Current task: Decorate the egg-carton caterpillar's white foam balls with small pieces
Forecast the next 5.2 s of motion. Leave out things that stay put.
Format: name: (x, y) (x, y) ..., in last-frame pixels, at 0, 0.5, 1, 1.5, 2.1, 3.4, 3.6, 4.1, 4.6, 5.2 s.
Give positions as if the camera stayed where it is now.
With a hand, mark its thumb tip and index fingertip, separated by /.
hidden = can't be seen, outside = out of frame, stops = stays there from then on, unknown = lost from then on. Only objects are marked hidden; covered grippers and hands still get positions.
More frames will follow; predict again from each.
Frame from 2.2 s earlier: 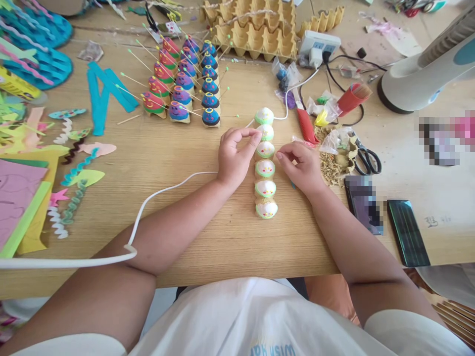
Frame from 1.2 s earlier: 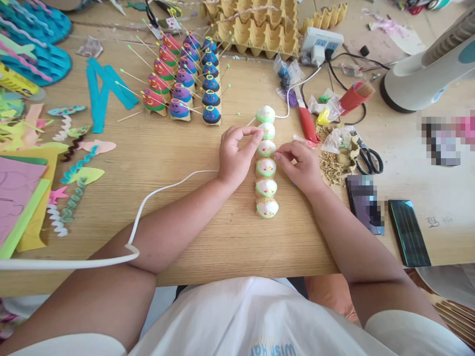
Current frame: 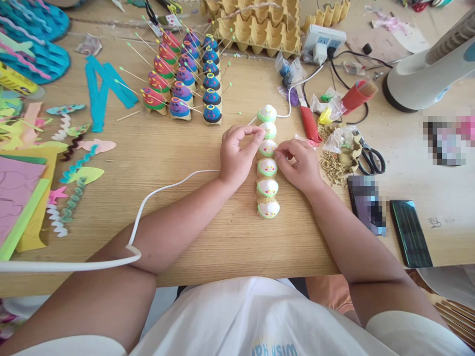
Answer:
left hand: (263, 132)/(261, 132) (263, 132)/(260, 132) (263, 131)/(260, 132) (263, 132)/(260, 132) (277, 143)/(273, 144) (282, 149)/(279, 143) (283, 151)/(281, 147) (283, 152)/(280, 149) (264, 132)/(266, 135) (268, 133)/(267, 139)
right hand: (277, 154)/(275, 156) (276, 154)/(275, 156) (274, 153)/(275, 156) (276, 150)/(280, 154) (277, 152)/(280, 140) (287, 147)/(283, 153) (285, 151)/(281, 156) (283, 149)/(281, 158) (299, 137)/(292, 147) (296, 139)/(287, 150)

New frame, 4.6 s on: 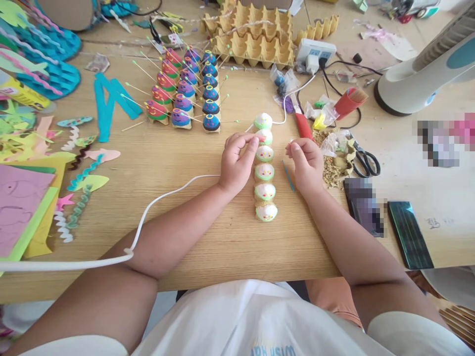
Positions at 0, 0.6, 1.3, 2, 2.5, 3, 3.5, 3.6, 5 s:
left hand: (260, 138)/(262, 141) (262, 140)/(263, 145) (266, 143)/(263, 150) (266, 144)/(263, 149) (265, 141)/(265, 153) (267, 146)/(266, 159) (272, 151)/(271, 162) (272, 151)/(272, 162) (276, 158)/(274, 157)
right hand: (293, 142)/(287, 151) (290, 145)/(283, 155) (283, 148)/(284, 149) (293, 139)/(295, 142) (298, 134)/(299, 142) (281, 148)/(278, 145) (268, 161)/(269, 159) (270, 159)/(270, 159) (279, 155)/(277, 161)

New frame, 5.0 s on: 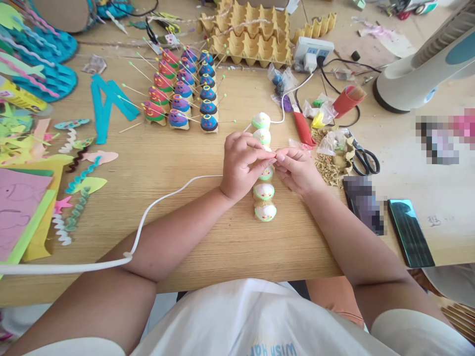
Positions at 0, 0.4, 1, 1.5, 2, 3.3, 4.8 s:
left hand: (274, 157)/(272, 157) (274, 157)/(273, 156) (268, 149)/(270, 147) (271, 150)/(266, 151) (260, 140)/(256, 146) (248, 131)/(246, 142) (252, 133)/(254, 134)
right hand: (276, 154)/(275, 160) (277, 154)/(276, 160) (283, 144)/(281, 154) (282, 143)/(284, 157) (282, 145)/(287, 155) (289, 135)/(295, 154) (278, 127)/(276, 126)

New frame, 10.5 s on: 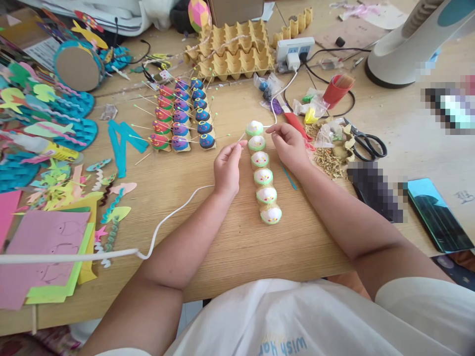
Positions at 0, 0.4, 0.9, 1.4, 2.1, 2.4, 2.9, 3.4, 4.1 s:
left hand: (240, 142)/(244, 142) (238, 140)/(242, 142) (245, 142)/(242, 140) (246, 141)/(241, 144) (249, 143)/(243, 144) (250, 144)/(245, 143) (254, 146)/(245, 145) (232, 137)/(241, 148) (242, 139)/(241, 142)
right hand: (271, 134)/(266, 133) (271, 136)/(265, 134) (271, 136)/(265, 135) (266, 139)/(267, 135) (262, 139)/(266, 133) (260, 140)/(263, 134) stops

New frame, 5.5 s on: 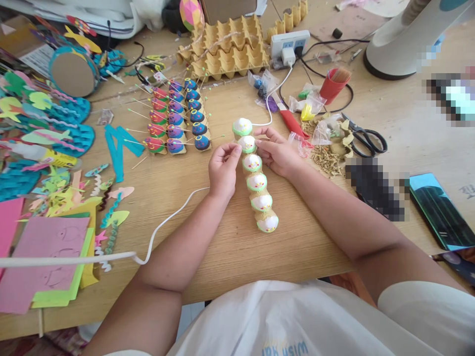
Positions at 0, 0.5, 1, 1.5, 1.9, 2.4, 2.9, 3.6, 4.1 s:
left hand: (242, 145)/(236, 147) (245, 146)/(236, 148) (244, 146)/(236, 149) (242, 144)/(235, 148) (242, 142)/(235, 148) (238, 143)/(233, 148) (233, 142)/(231, 146) (235, 142)/(233, 145) (250, 153)/(245, 147)
right hand: (253, 143)/(256, 135) (253, 144)/(256, 135) (252, 145)/(255, 135) (252, 144)/(256, 135) (249, 142)/(255, 134) (249, 143)/(254, 132) (250, 136)/(256, 136) (257, 132)/(267, 132) (295, 93)/(266, 107)

